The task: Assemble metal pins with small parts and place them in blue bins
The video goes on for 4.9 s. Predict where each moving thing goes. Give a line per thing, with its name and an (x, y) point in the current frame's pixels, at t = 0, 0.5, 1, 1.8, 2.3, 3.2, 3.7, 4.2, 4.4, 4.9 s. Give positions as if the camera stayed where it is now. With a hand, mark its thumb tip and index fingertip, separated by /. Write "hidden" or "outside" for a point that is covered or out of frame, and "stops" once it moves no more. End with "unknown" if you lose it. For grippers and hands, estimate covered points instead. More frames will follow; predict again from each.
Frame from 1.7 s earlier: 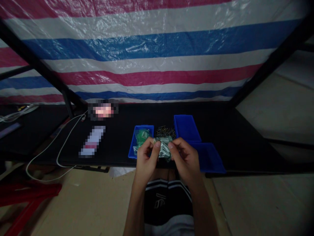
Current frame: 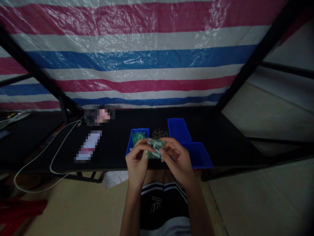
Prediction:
small clear bag of green parts: (155, 149) (157, 147) (123, 138) (134, 141) (138, 141) stops
small clear bag of green parts: hidden hidden (160, 149) (160, 149) (160, 149) (159, 150) (160, 151) (161, 157) stops
left hand: (151, 146)/(154, 152) (155, 144)/(154, 153) (119, 142)/(118, 141) (128, 145)/(127, 138) (132, 145)/(129, 139) (127, 141)/(127, 142) (128, 142)/(131, 140) (130, 142)/(127, 135) (124, 141)/(123, 137) (165, 168)/(165, 156)
right hand: (160, 149)/(159, 140) (161, 146)/(160, 137) (175, 140)/(172, 134) (172, 140)/(168, 137) (165, 146)/(164, 140) (164, 152)/(160, 142) (165, 149)/(161, 140) (164, 147)/(161, 146) (162, 148)/(161, 146) (178, 139)/(175, 139)

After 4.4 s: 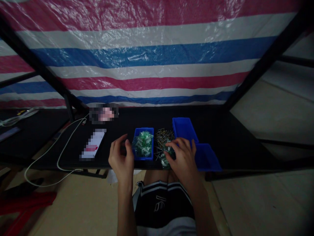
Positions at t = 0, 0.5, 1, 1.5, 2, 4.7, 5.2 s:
small clear bag of green parts: (166, 159) (168, 159) (169, 158) (169, 157) (164, 156) (159, 145) (167, 144)
left hand: (128, 141)/(128, 136) (170, 170)/(170, 156) (169, 168)/(164, 153) (166, 168)/(168, 161) (162, 163)/(164, 161) (154, 142)/(150, 153) (162, 142)/(157, 153)
right hand: (168, 149)/(166, 146) (185, 141)/(182, 140) stops

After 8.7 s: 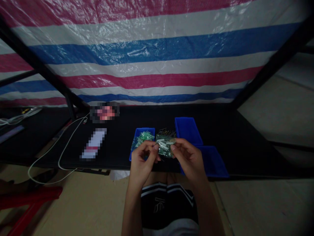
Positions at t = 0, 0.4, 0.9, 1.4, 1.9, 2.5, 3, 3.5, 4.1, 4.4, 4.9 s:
small clear bag of green parts: (165, 147) (167, 147) (166, 150) (169, 154) (160, 157) (166, 163) (164, 158) (164, 157) (162, 151) (150, 146) (143, 145)
left hand: (160, 144)/(159, 148) (161, 146)/(160, 149) (159, 148)/(159, 152) (161, 149)/(161, 153) (154, 148)/(153, 154) (162, 149)/(159, 164) (158, 148)/(154, 162) (158, 148)/(156, 155) (157, 151)/(156, 146) (144, 147)/(142, 141) (133, 146)/(136, 143)
right hand: (170, 145)/(168, 143) (172, 144)/(170, 143) (171, 146)/(170, 144) (174, 148)/(175, 152) (168, 150)/(172, 162) (172, 154)/(176, 169) (169, 148)/(175, 162) (169, 149)/(171, 159) (171, 150)/(169, 148) (174, 147)/(171, 146) (181, 145)/(176, 145)

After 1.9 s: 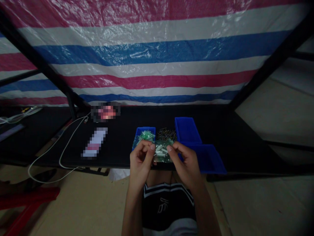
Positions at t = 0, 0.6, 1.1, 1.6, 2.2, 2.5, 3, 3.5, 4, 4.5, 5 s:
small clear bag of green parts: (162, 151) (168, 158) (166, 153) (166, 151) (164, 145) (153, 141) (145, 142) stops
small clear bag of green parts: hidden (171, 148) (171, 148) (171, 148) (171, 148) (171, 148) (171, 148) (171, 148) (170, 145) (168, 147) (165, 153)
left hand: (155, 144)/(154, 151) (163, 146)/(160, 160) (159, 145)/(155, 159) (159, 144)/(157, 152) (158, 148)/(157, 143) (146, 144)/(143, 139) (135, 144)/(137, 141) (136, 144)/(139, 140) (140, 142)/(143, 140) (132, 142)/(135, 142) (159, 148)/(159, 161)
right hand: (168, 146)/(172, 158) (173, 150)/(176, 165) (170, 145)/(175, 159) (170, 146)/(172, 155) (172, 147)/(169, 145) (174, 144)/(171, 143) (181, 142)/(176, 142) (182, 141)/(176, 141) (172, 146)/(168, 139) (170, 143)/(167, 144) (171, 149)/(170, 146)

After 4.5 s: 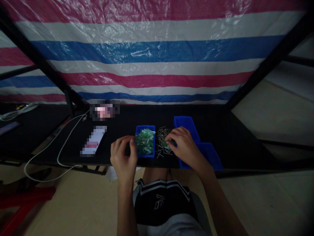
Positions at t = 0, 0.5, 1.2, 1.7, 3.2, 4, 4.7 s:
small clear bag of green parts: (168, 144) (166, 150) (165, 153) (165, 152) (167, 150) stops
left hand: (133, 140)/(136, 139) (160, 146)/(159, 158) (156, 144)/(152, 161) (156, 145)/(157, 161) (162, 143)/(161, 158) (162, 145)/(156, 158) (163, 147)/(159, 161)
right hand: (170, 141)/(166, 142) (171, 146)/(170, 143) (171, 146)/(171, 160) (171, 145)/(170, 158) (169, 146)/(174, 161) (169, 145)/(175, 160) (169, 147)/(176, 162)

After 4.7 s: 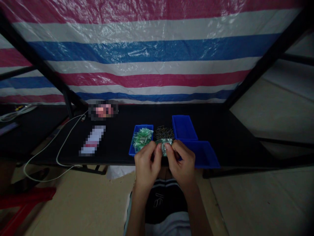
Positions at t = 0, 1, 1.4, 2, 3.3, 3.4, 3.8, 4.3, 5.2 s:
small clear bag of green parts: (164, 147) (170, 148) (163, 144) (160, 141) (163, 141) (162, 142) (161, 145) (135, 135) (144, 137)
left hand: (160, 146)/(156, 160) (167, 148)/(159, 163) (159, 144)/(154, 158) (155, 143)/(152, 156) (155, 143)/(156, 142) (153, 143)/(154, 143) (152, 140)/(156, 143) (134, 139)/(131, 136) (147, 141)/(143, 128)
right hand: (166, 145)/(173, 160) (178, 149)/(178, 162) (169, 145)/(171, 156) (165, 142)/(167, 152) (170, 142)/(170, 143) (167, 142)/(168, 143) (170, 143)/(168, 143) (177, 138)/(172, 137) (179, 138)/(174, 137)

